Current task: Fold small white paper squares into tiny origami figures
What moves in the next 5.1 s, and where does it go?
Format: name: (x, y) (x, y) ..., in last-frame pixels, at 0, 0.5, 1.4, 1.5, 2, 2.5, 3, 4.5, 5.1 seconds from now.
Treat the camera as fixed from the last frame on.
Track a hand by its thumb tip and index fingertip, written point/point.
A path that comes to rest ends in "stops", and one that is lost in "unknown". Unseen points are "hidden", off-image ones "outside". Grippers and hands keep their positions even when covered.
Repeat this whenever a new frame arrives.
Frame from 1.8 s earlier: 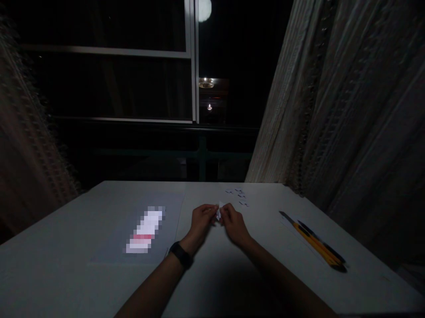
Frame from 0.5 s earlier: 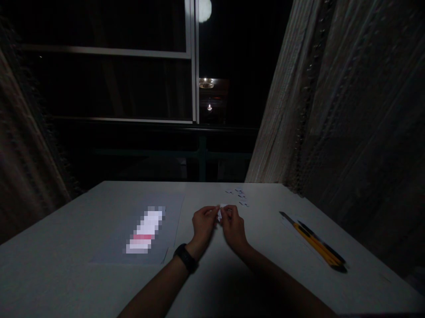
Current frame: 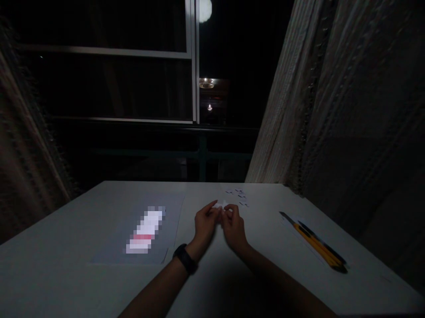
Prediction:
small folded white paper: (221, 208) (220, 210) (221, 216) (221, 214) (222, 217) (222, 218) (222, 212) (219, 214) (218, 214)
left hand: (222, 209)/(219, 202) (221, 212)/(217, 203) (220, 212)/(222, 209) (219, 210)/(221, 208) (219, 208)/(222, 209) (220, 208)/(223, 210) (223, 213)/(219, 202) (221, 214)/(217, 210) (219, 212)/(215, 210)

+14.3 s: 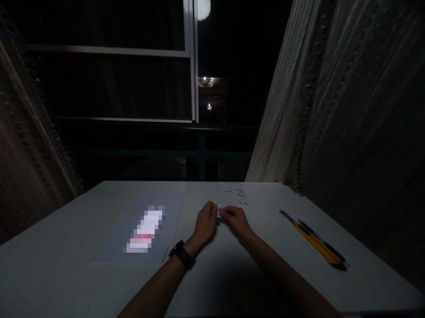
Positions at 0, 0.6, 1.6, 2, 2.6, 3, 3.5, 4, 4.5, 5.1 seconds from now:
left hand: (217, 207)/(217, 214) (218, 208)/(217, 214) (226, 221)/(221, 214) (222, 214)/(217, 209) (220, 207)/(218, 208) (220, 207)/(219, 208) (220, 208)/(218, 208) (221, 208)/(219, 205) (221, 208)/(221, 206) (226, 211)/(224, 210)
right hand: (219, 210)/(219, 214) (222, 208)/(221, 212) (222, 212)/(225, 218) (227, 206)/(225, 206) (225, 206)/(224, 204) (222, 208)/(222, 213) (222, 206)/(221, 212) (223, 206)/(222, 214) (224, 204)/(223, 201) (225, 205)/(220, 206)

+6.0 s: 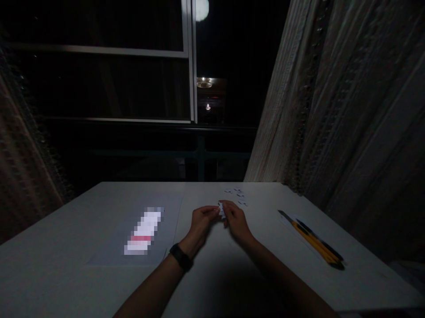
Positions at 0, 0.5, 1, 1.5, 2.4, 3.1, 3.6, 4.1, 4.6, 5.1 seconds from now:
left hand: (222, 211)/(220, 209) (220, 212)/(219, 210) (220, 212)/(219, 209) (222, 211)/(220, 209) (199, 205)/(190, 196) (210, 208)/(212, 209) (217, 207)/(217, 213) stops

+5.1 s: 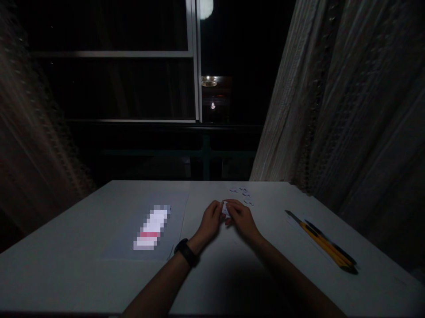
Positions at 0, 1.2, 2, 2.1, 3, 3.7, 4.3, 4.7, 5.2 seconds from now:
left hand: (223, 205)/(223, 212) (224, 207)/(225, 213) (223, 206)/(224, 213) (223, 206)/(224, 212) (223, 207)/(223, 210) (224, 206)/(221, 205) (230, 211)/(224, 210) (226, 210)/(225, 207) (231, 215)/(226, 208)
right hand: (228, 205)/(221, 207) (227, 205)/(220, 206) (227, 209)/(221, 211) (227, 209)/(221, 210) (226, 212)/(226, 212) (228, 207)/(226, 207) (230, 208)/(228, 204) (231, 208)/(234, 208) (231, 208)/(236, 204)

